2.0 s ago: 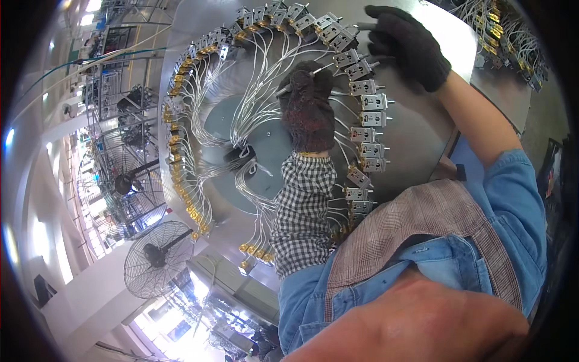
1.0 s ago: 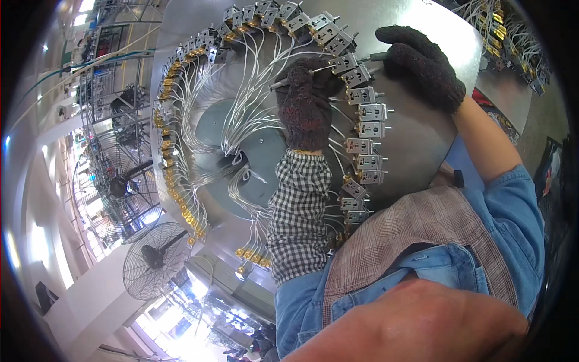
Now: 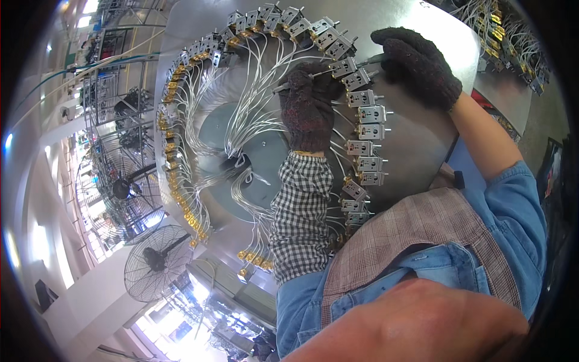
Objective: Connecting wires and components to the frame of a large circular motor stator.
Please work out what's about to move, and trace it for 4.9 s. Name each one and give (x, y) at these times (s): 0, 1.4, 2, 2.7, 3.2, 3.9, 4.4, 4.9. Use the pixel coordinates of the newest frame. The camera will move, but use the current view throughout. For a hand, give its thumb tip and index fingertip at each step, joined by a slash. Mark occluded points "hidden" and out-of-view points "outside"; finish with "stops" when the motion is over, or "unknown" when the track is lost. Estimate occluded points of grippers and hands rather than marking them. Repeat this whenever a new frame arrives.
thin metal screwdriver: (300, 81) (306, 81) (307, 82) (309, 82) (312, 82) (314, 83) stops
dark-handled adjusting tool: (379, 58) (385, 58) (383, 55) (388, 57) (389, 58) (394, 59) stops
metal thermostat with capillary wire: (343, 68) (348, 67) (348, 66) (351, 67) (351, 67) stops
left hand: (298, 73)/(314, 68) (306, 73)/(321, 69) (309, 74)/(320, 65) (310, 73)/(320, 71) (314, 76)/(322, 67) (317, 75)/(328, 65) (320, 75)/(330, 68) (320, 79)/(332, 70)
right hand: (391, 50)/(376, 43) (394, 59)/(383, 39) (391, 50)/(380, 35) (401, 60)/(389, 36) (400, 78)/(390, 42) (408, 64)/(395, 41) (410, 62)/(395, 41) (409, 51)/(393, 37)

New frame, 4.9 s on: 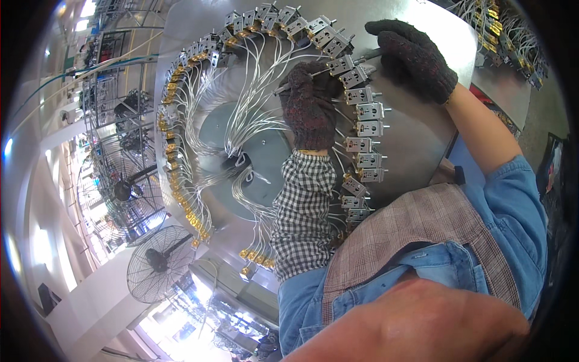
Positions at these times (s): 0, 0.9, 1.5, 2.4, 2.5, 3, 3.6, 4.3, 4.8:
thin metal screwdriver: (301, 81) (302, 81) (306, 92) (311, 94) stops
dark-handled adjusting tool: (374, 53) (376, 53) (389, 64) (377, 65) stops
left hand: (304, 76)/(315, 67) (307, 74)/(318, 64) (306, 88)/(314, 81) (312, 85)/(322, 80) (311, 85)/(322, 80) (335, 89)/(323, 81) (312, 89)/(321, 84) (327, 87)/(328, 84) (312, 87)/(324, 84)
right hand: (385, 44)/(371, 32) (386, 41)/(374, 31) (405, 52)/(391, 33) (387, 51)/(373, 38) (384, 51)/(373, 43) (380, 50)/(369, 42) (384, 53)/(373, 44) (380, 51)/(371, 45) (377, 47)/(368, 45)

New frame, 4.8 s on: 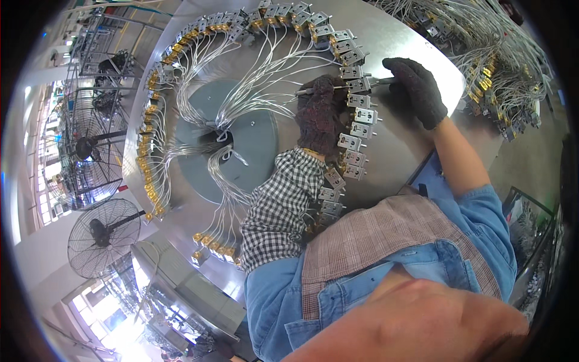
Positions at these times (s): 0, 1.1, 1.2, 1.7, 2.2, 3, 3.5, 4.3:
dark-handled adjusting tool: (387, 81) (387, 81) (387, 80) (387, 81) (390, 107) stops
metal thermostat with capillary wire: (358, 85) (358, 85) (358, 85) (358, 85) (355, 101) stops
left hand: (327, 81)/(337, 83) (327, 82)/(334, 80) (324, 82)/(330, 80) (323, 83)/(330, 79) (329, 95)/(333, 90) (323, 95)/(327, 87) (321, 90)/(328, 85) (321, 89)/(326, 84)
right hand: (398, 65)/(388, 62) (396, 64)/(388, 62) (397, 64)/(388, 61) (400, 74)/(389, 64) (407, 107)/(400, 93) unknown

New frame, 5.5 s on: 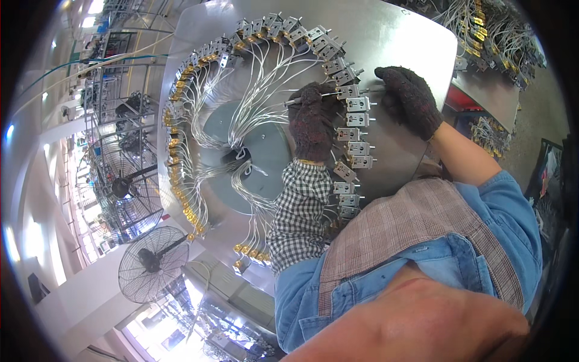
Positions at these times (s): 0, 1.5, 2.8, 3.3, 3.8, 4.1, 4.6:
thin metal screwdriver: (311, 98) (311, 97) (313, 98) (313, 98) (318, 109) (319, 110) (324, 110)
dark-handled adjusting tool: (379, 88) (380, 87) (380, 89) (382, 91) (399, 107) (393, 108) (394, 108)
left hand: (311, 91)/(315, 85) (311, 91)/(316, 85) (316, 91)/(318, 85) (310, 92)/(318, 85) (313, 106)/(322, 98) (315, 107)/(330, 101) (321, 105)/(336, 100)
right hand: (389, 73)/(380, 75) (390, 71)/(380, 72) (391, 74)/(382, 77) (395, 78)/(384, 70) (417, 99)/(406, 87) (410, 101)/(398, 89) (410, 101)/(397, 87)

